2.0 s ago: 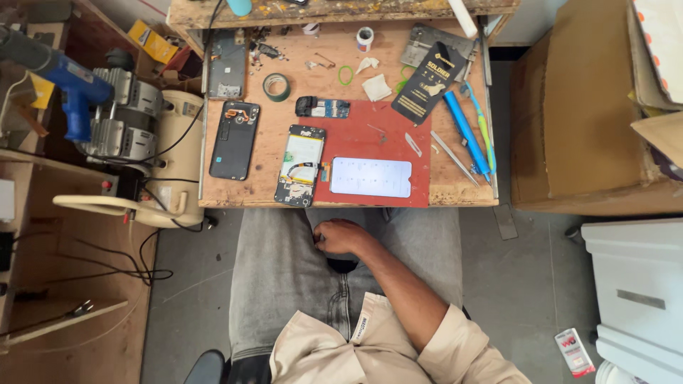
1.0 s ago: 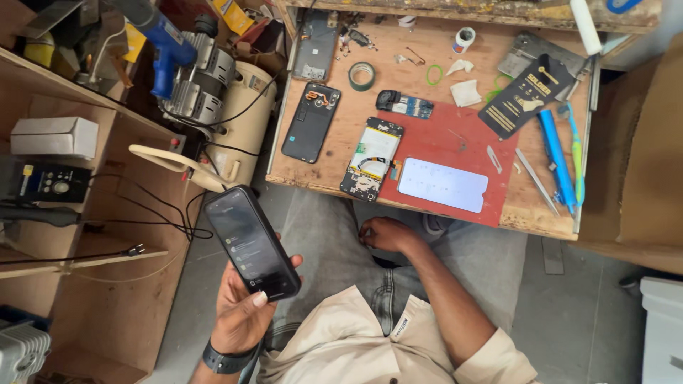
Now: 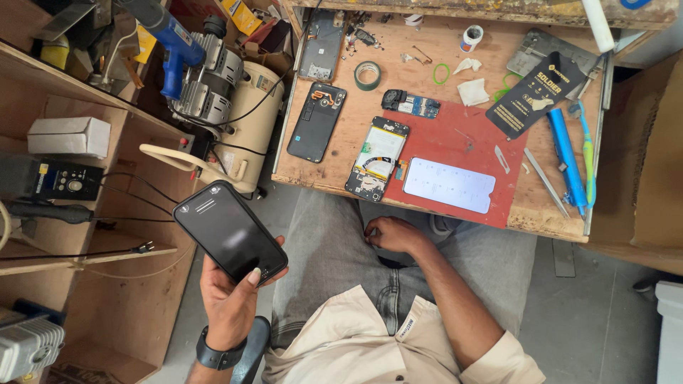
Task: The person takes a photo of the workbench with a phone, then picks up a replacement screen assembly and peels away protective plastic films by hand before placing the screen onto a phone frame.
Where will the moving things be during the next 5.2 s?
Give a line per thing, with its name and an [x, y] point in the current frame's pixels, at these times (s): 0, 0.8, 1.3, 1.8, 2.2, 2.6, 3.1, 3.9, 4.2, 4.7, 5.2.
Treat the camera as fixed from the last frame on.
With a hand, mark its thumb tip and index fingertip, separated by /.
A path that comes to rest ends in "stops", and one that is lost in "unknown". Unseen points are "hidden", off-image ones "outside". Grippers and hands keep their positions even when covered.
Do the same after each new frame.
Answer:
black smartphone in case: [231, 233] [238, 238] [309, 293] [415, 336] [416, 337] [417, 339] [448, 300] [457, 279] [461, 283] [369, 262] [149, 273]
left hand: [258, 269]/[239, 233] [270, 276]/[242, 234] [320, 346]/[308, 278] [405, 383]/[403, 311] outside/[401, 310] outside/[404, 309] [444, 371]/[423, 269] [443, 339]/[430, 249] [453, 351]/[437, 254] [386, 350]/[366, 257] [125, 282]/[154, 252]
right hand: [369, 242]/[368, 238] [370, 242]/[368, 237] [372, 242]/[370, 237] [373, 243]/[372, 239] [373, 243]/[372, 239] [372, 243]/[372, 240] [422, 311]/[415, 295] [431, 303]/[424, 292] [424, 281]/[412, 257] [367, 239]/[365, 229] [370, 242]/[371, 238]

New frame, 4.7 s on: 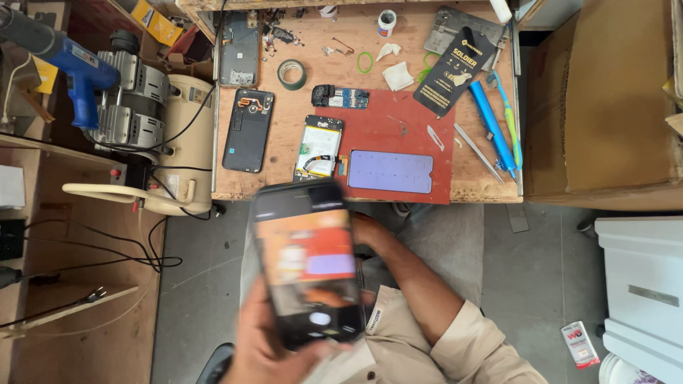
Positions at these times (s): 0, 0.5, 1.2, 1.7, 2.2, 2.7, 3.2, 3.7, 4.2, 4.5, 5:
black smartphone in case: [309, 265] [73, 331] [220, 310] [273, 316] [275, 364] [274, 354] [275, 353] [285, 351] [278, 360] [274, 343] [274, 343]
left hand: [339, 347]/[307, 260] [44, 348]/[75, 306] [251, 334]/[203, 272] [289, 339]/[255, 282] [290, 370]/[266, 329] [293, 358]/[270, 324] [291, 353]/[264, 326] [303, 341]/[279, 328] [266, 368]/[266, 338] [289, 347]/[273, 305] [289, 307]/[283, 276]
right hand: [321, 238]/[318, 228] [325, 241]/[326, 237] [383, 207]/[407, 174] [333, 202]/[334, 185] [303, 172]/[297, 169] [295, 163]/[296, 164] [302, 164]/[302, 165] [296, 177]/[299, 181] [310, 166]/[302, 157] [309, 169]/[308, 170] [308, 176]/[308, 176]

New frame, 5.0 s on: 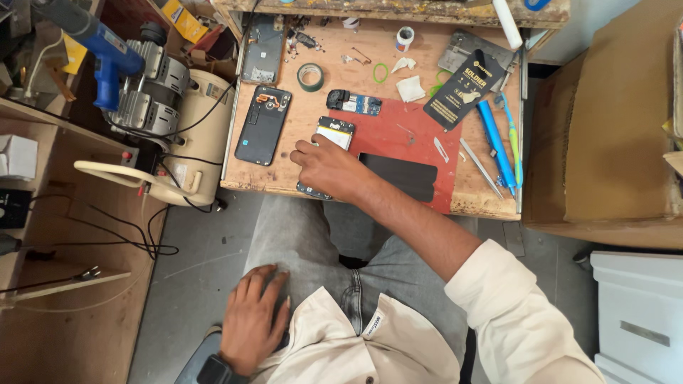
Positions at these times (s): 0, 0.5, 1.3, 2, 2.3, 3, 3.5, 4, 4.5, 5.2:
replacement screen assembly with flex cable: [398, 176] [398, 176] [398, 176] [378, 181] [381, 182] [354, 156] [327, 189] [336, 139] [365, 180] [355, 170]
open phone frame with battery: [333, 140] [333, 140] [318, 142] [263, 123] [251, 116] [247, 103] stops
left hand: [286, 302]/[283, 271] [290, 224]/[290, 199] [329, 194]/[287, 151] [271, 155]/[230, 131] [266, 149]/[225, 133] [269, 133]/[264, 106] [308, 198]/[316, 186] [331, 159]/[327, 145] [352, 196]/[354, 180] [332, 164]/[337, 161]
right hand: [318, 177]/[319, 177] [310, 163]/[315, 162] [310, 170]/[303, 160] [387, 205]/[393, 161] [389, 207]/[396, 162] [375, 187]/[372, 122] [431, 110]/[517, 12] [390, 162]/[390, 147] [410, 138]/[406, 134] [365, 177]/[363, 172]

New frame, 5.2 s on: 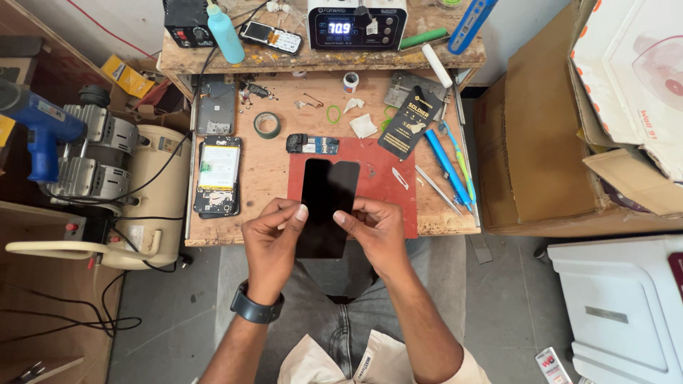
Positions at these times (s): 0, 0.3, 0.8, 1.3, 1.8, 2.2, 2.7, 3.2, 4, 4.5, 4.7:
replacement screen assembly with flex cable: [328, 209] [310, 237] [328, 224] [333, 222] [329, 222] [321, 215] [321, 216] [319, 215] [309, 211] stops
left hand: [305, 208]/[310, 204] [273, 173]/[281, 179] [321, 238]/[303, 192] [298, 215]/[296, 191] [323, 230]/[319, 234] [317, 225]/[315, 226] [316, 225]/[317, 222] [315, 224]/[315, 222] [305, 219]/[305, 214] stops
right hand: [338, 215]/[336, 210] [322, 240]/[322, 237] [340, 227]/[338, 221] [345, 227]/[343, 219] [333, 238]/[335, 226] [353, 233]/[356, 208] [346, 229]/[349, 214] [354, 225]/[349, 219] [355, 221]/[348, 227] [338, 230]/[335, 222] [319, 258]/[331, 219]

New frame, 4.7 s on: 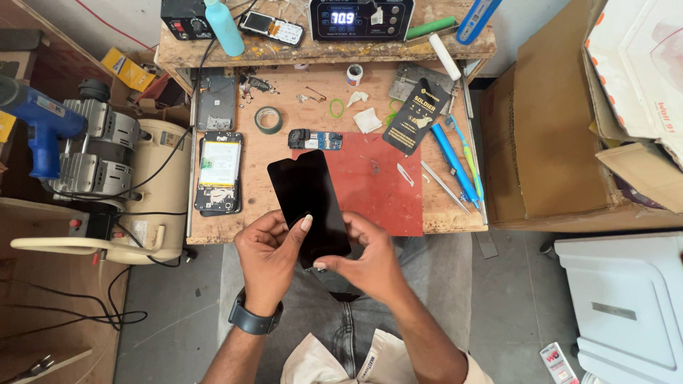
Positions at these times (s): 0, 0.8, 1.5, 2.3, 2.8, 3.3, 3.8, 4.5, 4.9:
replacement screen assembly with flex cable: [309, 209] [311, 199] [310, 222] [316, 236] [319, 238] [317, 220] [308, 226] [297, 224] [304, 224]
left hand: [305, 220]/[304, 215] [293, 201]/[287, 194] [291, 247]/[278, 161] [230, 214]/[234, 212] [268, 213]/[257, 203] [277, 218]/[241, 188] [252, 206]/[258, 197] [293, 232]/[285, 209] [297, 239]/[288, 210]
right hand: [322, 259]/[334, 219] [320, 225]/[324, 213] [331, 242]/[328, 228] [325, 240]/[318, 222] [330, 245]/[324, 227] [328, 235]/[330, 220] [319, 237]/[323, 223] [333, 223]/[323, 214] [338, 219]/[326, 213]

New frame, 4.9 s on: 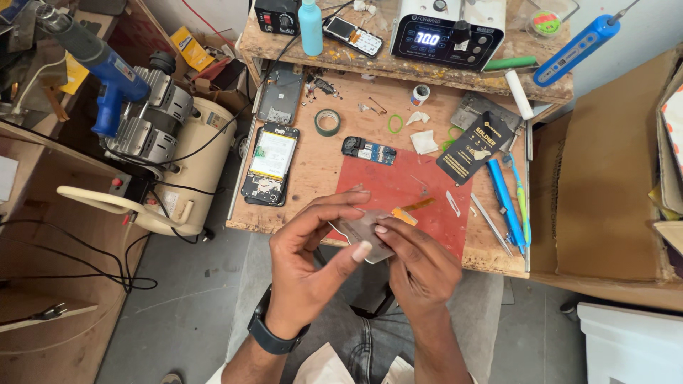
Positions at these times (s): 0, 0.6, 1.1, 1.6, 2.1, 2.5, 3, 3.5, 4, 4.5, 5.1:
left hand: [363, 248]/[358, 217] [400, 275]/[364, 181] [388, 257]/[373, 203] [385, 265]/[375, 203] [381, 257]/[367, 197] [375, 256]/[364, 192] [375, 256]/[362, 193] [377, 250]/[362, 192] [379, 246]/[359, 193] [378, 248]/[363, 195] [377, 252]/[366, 197]
right hand: [393, 234]/[386, 227] [390, 239]/[394, 222] [365, 277]/[389, 266] [377, 266]/[390, 268] [382, 263]/[396, 267] [382, 259]/[398, 264] [380, 258]/[394, 261] [385, 256]/[395, 258] [389, 257]/[395, 262] stops

